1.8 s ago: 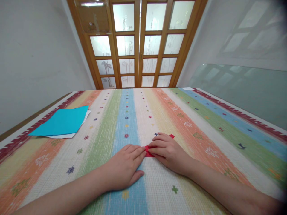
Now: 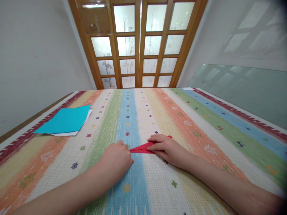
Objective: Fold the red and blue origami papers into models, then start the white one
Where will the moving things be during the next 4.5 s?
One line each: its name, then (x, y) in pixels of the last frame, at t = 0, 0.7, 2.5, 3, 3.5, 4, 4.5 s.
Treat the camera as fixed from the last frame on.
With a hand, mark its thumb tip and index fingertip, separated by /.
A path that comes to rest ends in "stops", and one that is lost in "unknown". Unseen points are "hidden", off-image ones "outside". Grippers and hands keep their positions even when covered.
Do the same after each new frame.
red origami paper plane: (146, 148) (149, 146) (151, 148) (149, 149) (149, 149) (149, 153) (148, 155)
left hand: (133, 159)/(125, 161) (147, 174)/(148, 150) (143, 159)/(148, 149) (143, 154)/(146, 149) (142, 151)/(144, 150) (141, 154)/(144, 152) (141, 155)/(140, 154)
right hand: (152, 150)/(147, 151) (153, 151)/(146, 151) (161, 149)/(158, 148) (155, 152)/(149, 149) (153, 155)/(145, 146) (154, 153)/(148, 148) (153, 154)/(149, 151)

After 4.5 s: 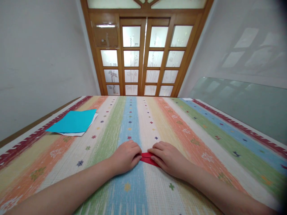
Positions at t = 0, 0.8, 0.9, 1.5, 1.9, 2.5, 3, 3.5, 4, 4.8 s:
red origami paper plane: (148, 158) (148, 157) (148, 157) (148, 150) (148, 154) (149, 154) (147, 155) stops
left hand: (141, 157)/(141, 157) (141, 157)/(141, 152) (141, 157)/(142, 152) (140, 153)/(143, 152) (141, 156)/(141, 157) (141, 157)/(143, 152) (141, 156)/(145, 155) (144, 160)/(146, 161) (141, 162)/(139, 164) (134, 165)/(133, 166)
right hand: (152, 156)/(148, 154) (154, 156)/(155, 156) (155, 156)/(154, 156) (156, 156)/(153, 152) (154, 158)/(154, 160) (154, 161)/(153, 164) (153, 158)/(145, 150) (152, 160)/(148, 159) (157, 158)/(153, 161) (157, 160)/(152, 161)

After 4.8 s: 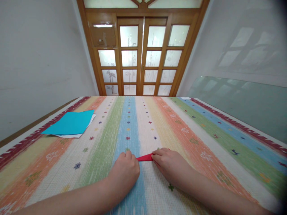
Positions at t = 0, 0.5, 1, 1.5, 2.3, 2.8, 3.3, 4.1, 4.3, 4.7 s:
red origami paper plane: (147, 158) (147, 158) (146, 158) (146, 158) (147, 156) (146, 158) (149, 149) (150, 136) (151, 134) (153, 135)
left hand: (133, 167)/(132, 167) (129, 170)/(129, 171) (125, 168)/(125, 170) (134, 165)/(134, 164) (137, 160)/(140, 156) (141, 163)/(138, 163) (133, 155)/(132, 158) (132, 141)/(129, 149) stops
right hand: (156, 160)/(151, 162) (157, 161)/(152, 163) (157, 159)/(154, 162) (155, 159)/(150, 161) (152, 159)/(144, 152) (153, 159)/(149, 158) (159, 147)/(158, 149) (167, 129)/(165, 133) (168, 129)/(164, 130) (166, 132)/(161, 134)

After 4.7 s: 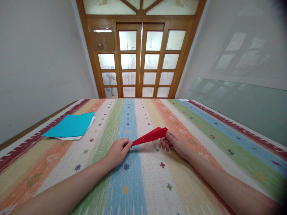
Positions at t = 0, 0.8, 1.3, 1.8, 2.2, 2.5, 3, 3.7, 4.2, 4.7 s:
red origami paper plane: (152, 136) (152, 136) (150, 137) (151, 139) (148, 142) (148, 143) (150, 138) (158, 126) (188, 117) (184, 115)
left hand: (132, 142)/(129, 150) (134, 147)/(135, 152) (132, 146)/(136, 144) (132, 148)/(137, 144) (132, 147)/(136, 146) (131, 148)/(135, 146) (130, 146)/(134, 139) (137, 158)/(140, 149) stops
right hand: (164, 133)/(159, 135) (159, 141)/(157, 141) (164, 132)/(162, 128) (160, 136)/(159, 133) (159, 140)/(156, 140) (159, 141)/(156, 142) (159, 138)/(159, 139) (167, 130)/(165, 131) (195, 120)/(195, 121) (194, 118)/(195, 116)

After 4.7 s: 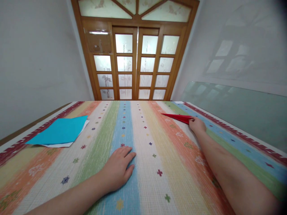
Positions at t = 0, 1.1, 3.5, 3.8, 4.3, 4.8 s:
blue origami paper: (61, 131) (61, 131) (59, 127) (60, 126) (58, 132) (128, 181)
left hand: (132, 166)/(137, 155) (132, 166)/(137, 154) (75, 139)/(74, 138) (73, 137)/(72, 137) (92, 123)/(89, 124) (135, 164)/(137, 158)

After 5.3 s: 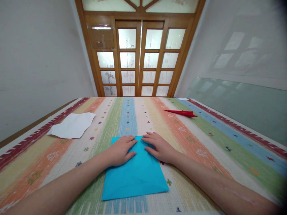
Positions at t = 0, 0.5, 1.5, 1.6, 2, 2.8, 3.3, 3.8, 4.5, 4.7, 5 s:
blue origami paper: (135, 169) (134, 166) (134, 166) (134, 166) (134, 166) (134, 166) (134, 165) (135, 162) (136, 155) (137, 151) (140, 136)
left hand: (137, 155)/(139, 142) (133, 149)/(133, 137) (120, 140)/(112, 144) (120, 136)/(112, 140) (127, 141)/(121, 138) (127, 141)/(121, 138) (126, 139)/(121, 139) (123, 135)/(121, 137) (122, 133)/(123, 133) (120, 127)/(118, 122) (124, 130)/(126, 130)
right hand: (146, 149)/(141, 139) (145, 149)/(143, 135) (151, 141)/(148, 134) (153, 139)/(149, 133) (150, 142)/(148, 132) (150, 141)/(148, 133) (150, 140)/(148, 135) (150, 139)/(149, 130) (148, 144)/(146, 140) (150, 140)/(148, 137) (155, 131)/(154, 130)

